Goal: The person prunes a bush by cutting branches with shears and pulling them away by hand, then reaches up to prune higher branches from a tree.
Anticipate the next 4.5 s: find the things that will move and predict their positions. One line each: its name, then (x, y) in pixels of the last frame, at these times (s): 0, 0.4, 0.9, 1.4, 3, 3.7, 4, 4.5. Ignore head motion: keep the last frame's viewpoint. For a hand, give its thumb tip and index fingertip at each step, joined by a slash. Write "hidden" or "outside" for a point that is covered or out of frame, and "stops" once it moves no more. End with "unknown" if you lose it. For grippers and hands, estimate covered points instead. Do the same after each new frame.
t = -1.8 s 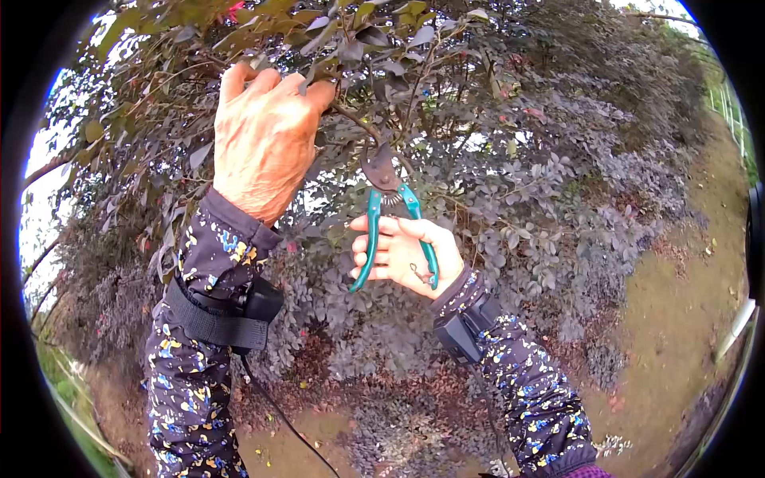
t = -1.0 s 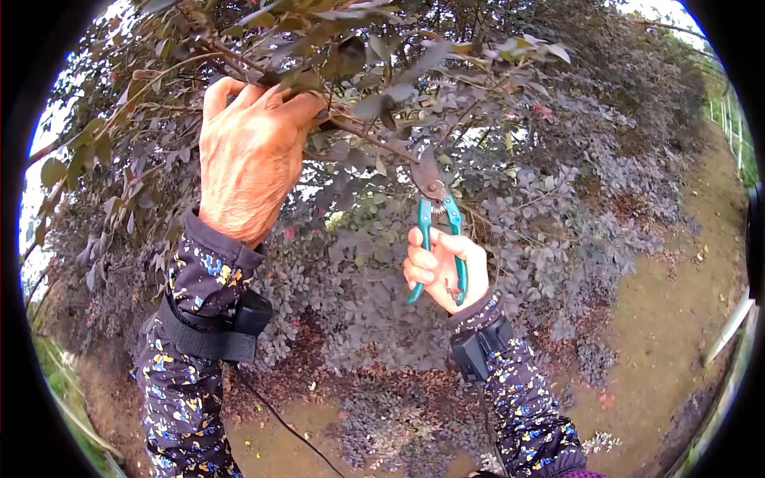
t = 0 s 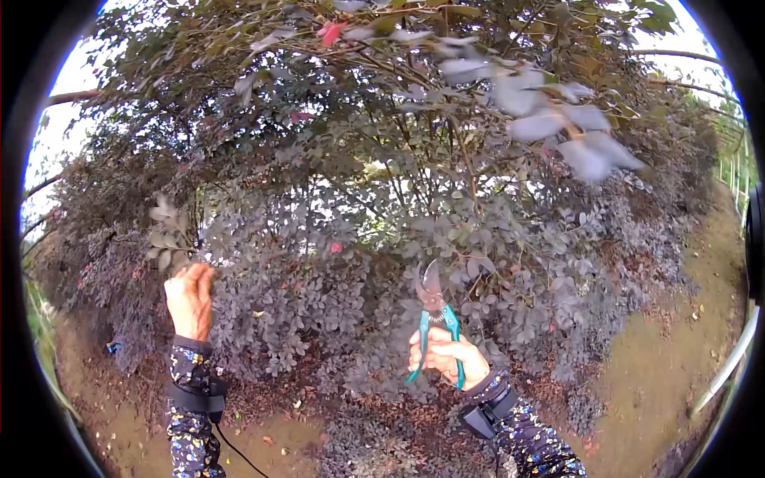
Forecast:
teal-handled pruning shears: (435, 313) (422, 307) (429, 315) (425, 337) (380, 175) (327, 278) (327, 280) (319, 281)
long forked leafy branch: (418, 54) (418, 54) (418, 54) (418, 54) (366, 100) (234, 158) (223, 162) (250, 182)
left hand: (208, 269)/(208, 270) (257, 279)/(255, 256) outside outside outside/(274, 3) (165, 128)/(181, 108) (150, 134)/(171, 102) (177, 129)/(182, 111)
right hand: (435, 343)/(415, 339) (423, 345)/(399, 337) (431, 348)/(407, 339) (430, 369)/(408, 362) (399, 178)/(362, 193) (363, 258)/(320, 265) (352, 270)/(314, 275) (363, 277)/(329, 276)

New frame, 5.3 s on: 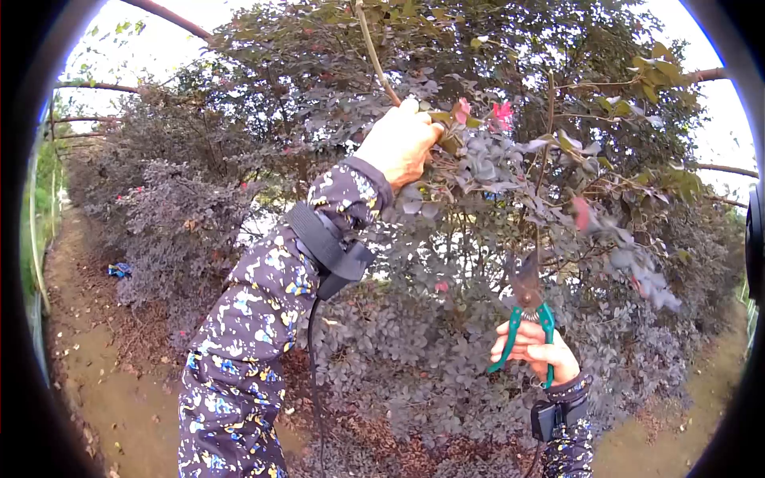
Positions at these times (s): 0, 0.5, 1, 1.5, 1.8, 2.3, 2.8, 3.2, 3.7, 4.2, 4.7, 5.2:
teal-handled pruning shears: (528, 308) (488, 304) (499, 309) (502, 323) (497, 326) (500, 287) (489, 218) (481, 259) (436, 446) outside outside outside
leafy sprig: hidden hidden hidden (460, 70) (460, 70) (438, 112) (398, 110) (374, 128) (265, 316) outside (355, 424) hidden
left hand: (427, 151)/(429, 134) (415, 136)/(435, 118) (426, 166)/(435, 156) (451, 114)/(473, 95) (478, 113)/(500, 96) (465, 142)/(471, 136) (458, 154)/(459, 153) (425, 166)/(430, 163) (271, 343)/(273, 341) outside (356, 451)/(358, 435) outside
right hand: (533, 346)/(505, 325) (487, 335)/(471, 325) (496, 335)/(484, 330) (499, 347)/(487, 341) (493, 353)/(484, 343) (496, 315)/(484, 308) (487, 240)/(472, 244) (480, 264)/(475, 277) (431, 457)/(434, 466) outside outside outside

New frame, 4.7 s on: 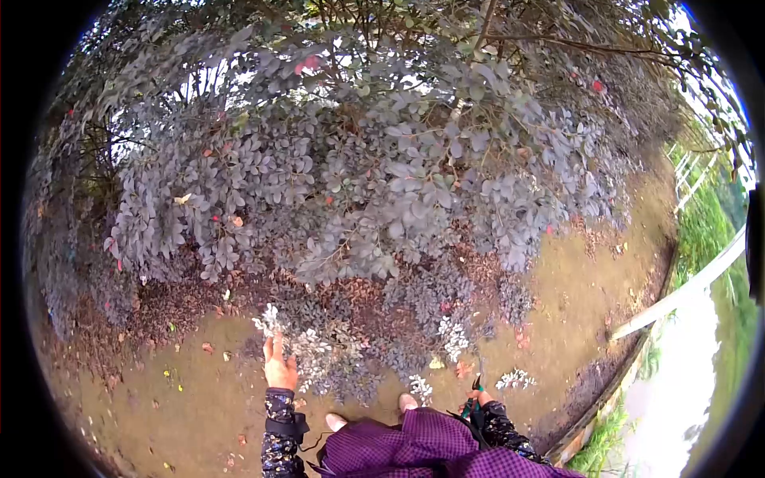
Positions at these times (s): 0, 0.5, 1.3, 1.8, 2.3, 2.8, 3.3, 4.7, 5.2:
teal-handled pruning shears: (477, 387) (393, 365) (326, 398) (333, 348) (376, 236) (380, 232) (361, 241) (336, 259) (348, 308)
small purple-leaved twig: hidden hidden hidden hidden hidden (331, 263) (322, 261) (297, 295) (238, 292)
left hand: (290, 354)/(281, 334) (395, 403)/(399, 393) (338, 430)/(346, 423) (311, 404)/(317, 393) (293, 273)/(287, 245) (325, 266)/(320, 267) (307, 271)/(306, 269) (291, 282)/(288, 278) (237, 296)/(234, 298)
right hand: (468, 390)/(464, 399) (388, 379)/(407, 374) (322, 412)/(339, 406) (328, 369)/(331, 363) (373, 244)/(370, 256) (373, 238)/(373, 250) (355, 250)/(357, 256) (330, 269)/(333, 280) (340, 314)/(345, 325)

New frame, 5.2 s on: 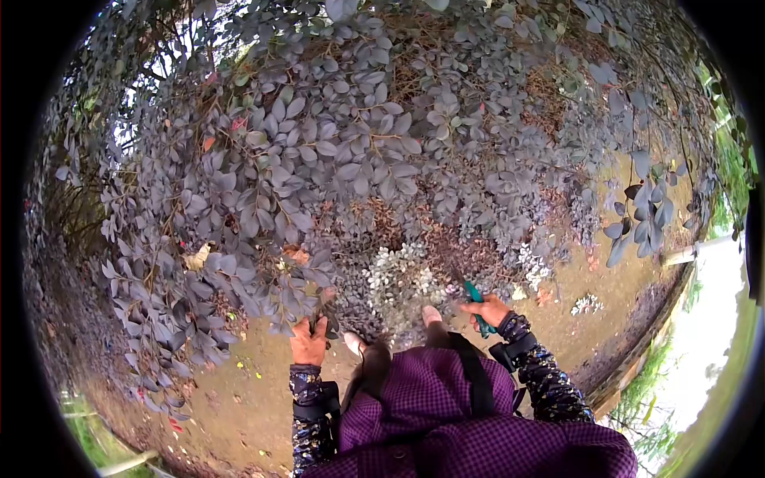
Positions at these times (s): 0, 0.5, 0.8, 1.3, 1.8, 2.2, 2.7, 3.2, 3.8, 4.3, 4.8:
teal-handled pruning shears: (471, 293) (453, 283) (444, 285) (445, 293) (445, 297) (390, 270) (316, 170) (303, 162) (296, 161) (296, 165) (305, 187)
purple-leaved branch: (197, 287) (197, 287) (197, 287) (197, 287) (197, 287) (272, 269) (306, 268) (303, 268) (299, 274) (300, 280) (272, 279)
left hand: (326, 315)/(321, 316) (367, 318)/(359, 302) (358, 314)/(356, 300) (181, 343)/(172, 324) (198, 304)/(170, 293) (289, 300)/(276, 297) (327, 307)/(317, 307) (325, 311)/(316, 308) (319, 316)/(313, 316) (319, 323)/(314, 319) (285, 332)/(280, 330)
right hand: (463, 304)/(469, 313) (446, 294)/(449, 303) (437, 297)/(444, 307) (438, 306)/(444, 311) (436, 311)/(442, 315) (389, 295)/(388, 289) (312, 197)/(341, 181) (305, 181)/(336, 170) (304, 177)/(330, 167) (303, 179)/(327, 172) (312, 213)/(332, 210)

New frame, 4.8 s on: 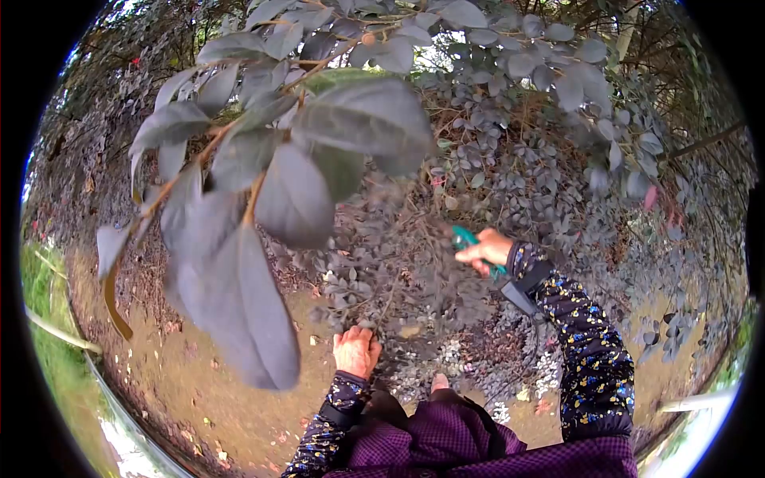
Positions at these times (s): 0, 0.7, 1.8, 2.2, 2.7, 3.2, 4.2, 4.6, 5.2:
teal-handled pruning shears: (464, 238) (486, 380) (455, 380) (495, 327) (416, 216) (414, 199) (401, 293) (428, 348) (466, 336)
purple-leaved branch: (388, 293) (340, 361) hidden hidden hidden hidden hidden hidden hidden
purple-leaved branch: hidden (279, 184) (279, 184) (343, 212) (377, 237) (371, 244) (342, 267) (323, 311) hidden
left hand: (374, 341)/(369, 337) (345, 391)/(340, 390) (256, 234)/(244, 208) (328, 270)/(327, 258) (361, 296)/(358, 299) (360, 297)/(357, 298) (333, 310)/(332, 310) (317, 329)/(316, 331) (365, 280)/(385, 277)
right hand: (461, 260)/(475, 266) (479, 388)/(487, 394) (445, 386)/(448, 391) (477, 349)/(479, 342) (406, 235)/(435, 237) (408, 215)/(439, 216) (397, 302)/(414, 303) (418, 358)/(429, 366) (455, 343)/(456, 351)

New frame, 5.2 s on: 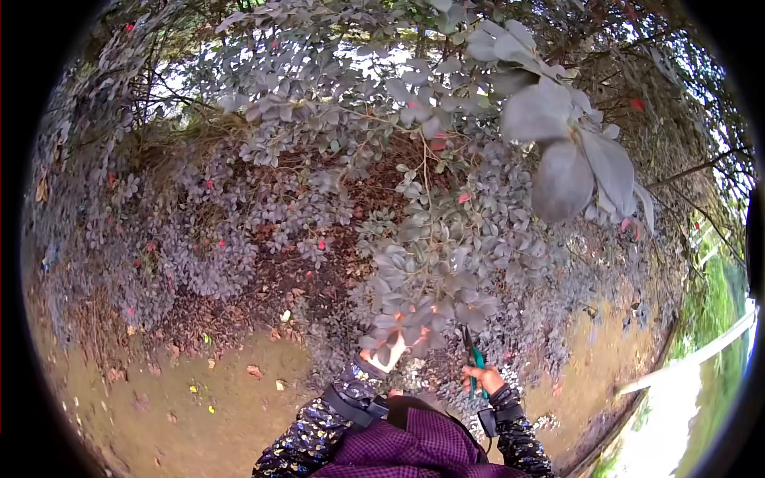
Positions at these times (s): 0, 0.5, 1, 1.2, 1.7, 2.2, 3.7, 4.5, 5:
teal-handled pruning shears: (475, 357) (479, 332) (443, 283) (432, 261) (429, 258) (437, 306) (413, 323) (432, 279) (432, 277)
purple-leaved branch: (430, 281) (459, 274) (390, 292) (389, 295) (389, 299) (364, 333) hidden hidden hidden
left hand: (407, 320)/(421, 315) (469, 294)/(483, 295) (365, 319)/(378, 316) (364, 322)/(378, 319) (366, 331)/(375, 325) (332, 354)/(339, 340) (334, 348)/(338, 334) (375, 308)/(358, 300) (372, 317)/(370, 320)
right hand: (467, 365)/(466, 373) (467, 329)/(456, 312) (435, 293)/(426, 289) (431, 274)/(422, 276) (427, 271)/(420, 272) (436, 318)/(430, 324) (414, 331)/(411, 339) (426, 279)/(432, 288) (423, 281)/(431, 286)

